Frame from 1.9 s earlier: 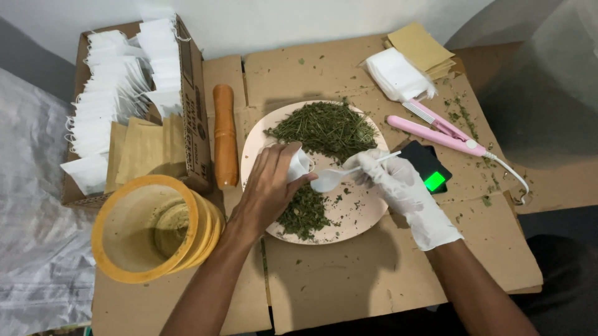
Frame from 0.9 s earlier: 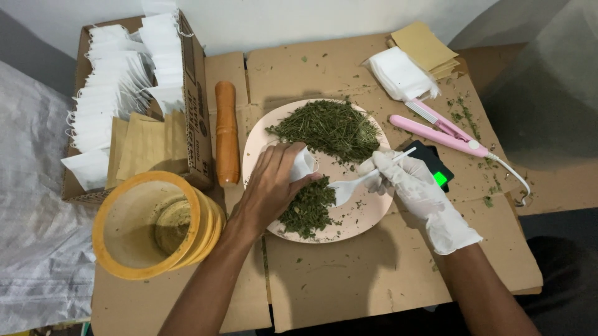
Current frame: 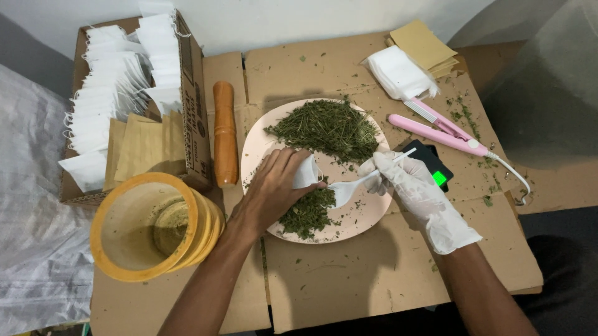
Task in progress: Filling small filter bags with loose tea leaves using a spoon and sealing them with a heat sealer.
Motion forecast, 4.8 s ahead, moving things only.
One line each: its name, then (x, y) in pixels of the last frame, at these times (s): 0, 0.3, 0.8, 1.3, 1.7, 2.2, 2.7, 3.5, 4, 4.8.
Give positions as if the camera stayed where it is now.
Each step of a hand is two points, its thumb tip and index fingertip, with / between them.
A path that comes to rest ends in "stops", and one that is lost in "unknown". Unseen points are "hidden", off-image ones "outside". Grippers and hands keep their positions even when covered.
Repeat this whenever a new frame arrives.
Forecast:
white plastic spoon: (361, 180) (361, 180) (361, 181) (366, 156) (315, 173) (368, 167) (369, 168) (365, 178) (366, 189) (374, 170)
right hand: (377, 157)/(364, 171) (378, 157)/(365, 170) (377, 156)/(365, 170) (392, 134)/(372, 149) (345, 148)/(339, 157) (379, 152)/(372, 165) (381, 151)/(376, 164) (373, 164)/(365, 181) (373, 167)/(370, 177) (395, 145)/(380, 157)

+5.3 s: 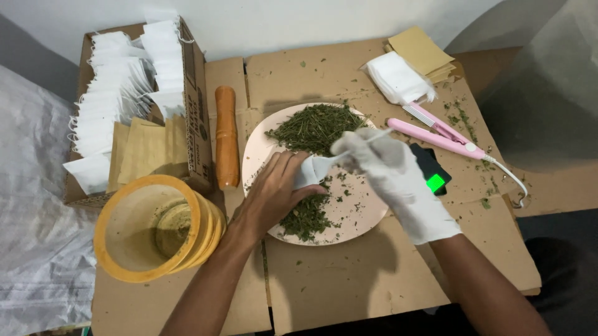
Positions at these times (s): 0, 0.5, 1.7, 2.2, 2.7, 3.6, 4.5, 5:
white plastic spoon: (340, 156) (358, 161) (368, 171) (321, 168) (359, 153) (368, 161) (350, 192) (345, 200)
white drawstring filter bag: (307, 173) (300, 168) (299, 168) (302, 170) (297, 167) (300, 170) (293, 166) (285, 166)
left hand: (323, 192)/(309, 157) (318, 183)/(298, 158) (314, 181)/(299, 151) (318, 184)/(304, 151) (309, 177)/(294, 149) (299, 184)/(299, 152) (298, 179)/(293, 146) (299, 166)/(289, 146)
right hand: (341, 133)/(332, 150) (377, 132)/(369, 152) (385, 152)/(375, 161) (329, 165)/(324, 170) (370, 141)/(365, 146) (385, 144)/(376, 153) (357, 196)/(355, 191) (418, 213)/(390, 183)

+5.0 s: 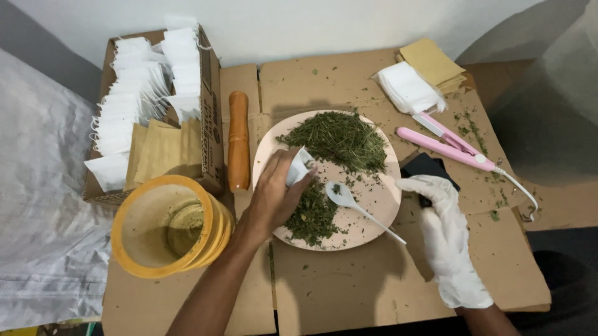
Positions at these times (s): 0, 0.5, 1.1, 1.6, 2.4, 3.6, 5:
white drawstring filter bag: (298, 168) (310, 176) (330, 175) (331, 176) (333, 172) (327, 178) (335, 172)
left hand: (312, 169)/(302, 149) (324, 193)/(315, 160) (313, 178)/(316, 173) (322, 184)/(323, 173) (321, 188)/(320, 184) (326, 188)/(325, 183) (323, 186)/(324, 176)
right hand: (428, 219)/(401, 189) (327, 175)/(332, 166) (330, 181)/(331, 170) (322, 195)/(330, 175) (330, 190)/(336, 173) (338, 178)/(345, 170) (328, 188)/(327, 177)

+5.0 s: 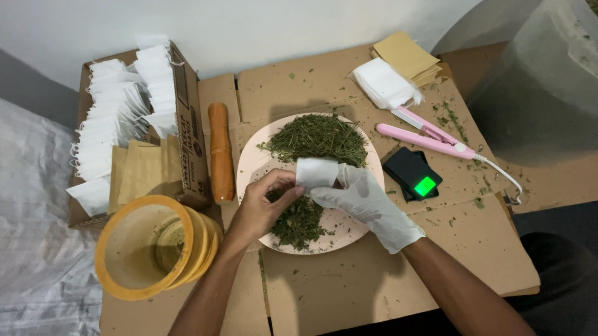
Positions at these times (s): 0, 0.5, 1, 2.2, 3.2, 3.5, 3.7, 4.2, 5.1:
white drawstring filter bag: (317, 175) (324, 162) (317, 171) (411, 159) (413, 159) (419, 155) (416, 157) (384, 176) (212, 118)
left hand: (303, 190)/(303, 180) (295, 187)/(298, 184) (300, 189)/(300, 182) (302, 185)/(307, 171) (307, 193)/(309, 176) (311, 193)/(312, 178) (307, 189)/(308, 176) (367, 201)/(336, 155) (209, 120)/(203, 119)
right hand: (306, 193)/(305, 181) (305, 195)/(309, 179) (298, 196)/(307, 178) (461, 143)/(477, 135) (437, 150)/(446, 146) (447, 147)/(458, 133) (443, 146)/(442, 138) (397, 162)/(395, 151) (218, 110)/(235, 112)

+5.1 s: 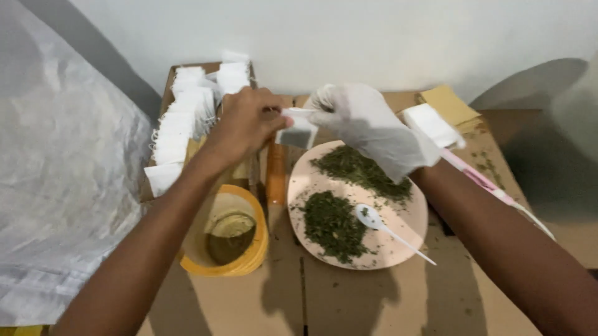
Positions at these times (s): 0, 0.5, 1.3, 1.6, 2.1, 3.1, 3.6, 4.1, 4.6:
white drawstring filter bag: (297, 128) (231, 117) (230, 124) (231, 124) (241, 123) (239, 120) (234, 129) stops
left hand: (290, 130)/(285, 128) (212, 133)/(203, 122) (214, 139)/(214, 122) (221, 140)/(219, 117) (231, 137)/(231, 110) (226, 131)/(227, 115) (335, 173)/(336, 150) (425, 149)/(422, 135) (421, 147)/(425, 142)
right hand: (306, 122)/(318, 127) (242, 108)/(247, 109) (242, 130)/(245, 128) (241, 125)/(245, 123) (250, 127)/(253, 125) (241, 112)/(249, 107) (340, 159)/(349, 149) (450, 162)/(451, 147) (442, 146)/(457, 137)

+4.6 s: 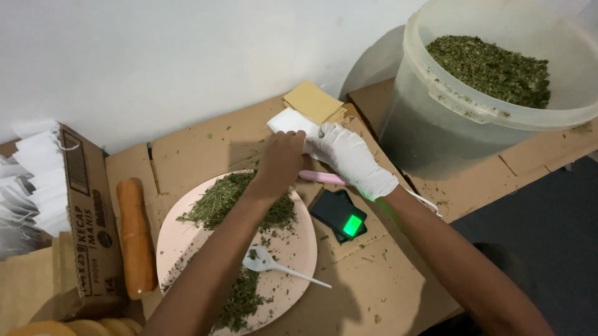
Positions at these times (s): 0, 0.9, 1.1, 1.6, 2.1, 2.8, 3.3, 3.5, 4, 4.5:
white drawstring filter bag: hidden (314, 137) (321, 141) (328, 149) (258, 215) (234, 262) (235, 268) (228, 265) (235, 261) (246, 258)
left hand: (296, 155)/(296, 149) (302, 146)/(306, 143) (315, 151)/(314, 139) (312, 150)/(311, 138) (276, 220)/(262, 196) (240, 257)/(237, 241) (242, 260)/(242, 245) (238, 257)/(232, 238) (239, 255)/(240, 252) (237, 254)/(242, 249)
right hand: (302, 155)/(314, 141) (311, 146)/(315, 147) (319, 144)/(321, 145) (339, 128)/(341, 127) (267, 198)/(269, 190) (255, 245)/(248, 230) (251, 284)/(250, 259) (238, 277)/(241, 260) (249, 272)/(250, 247) (250, 288)/(248, 261)

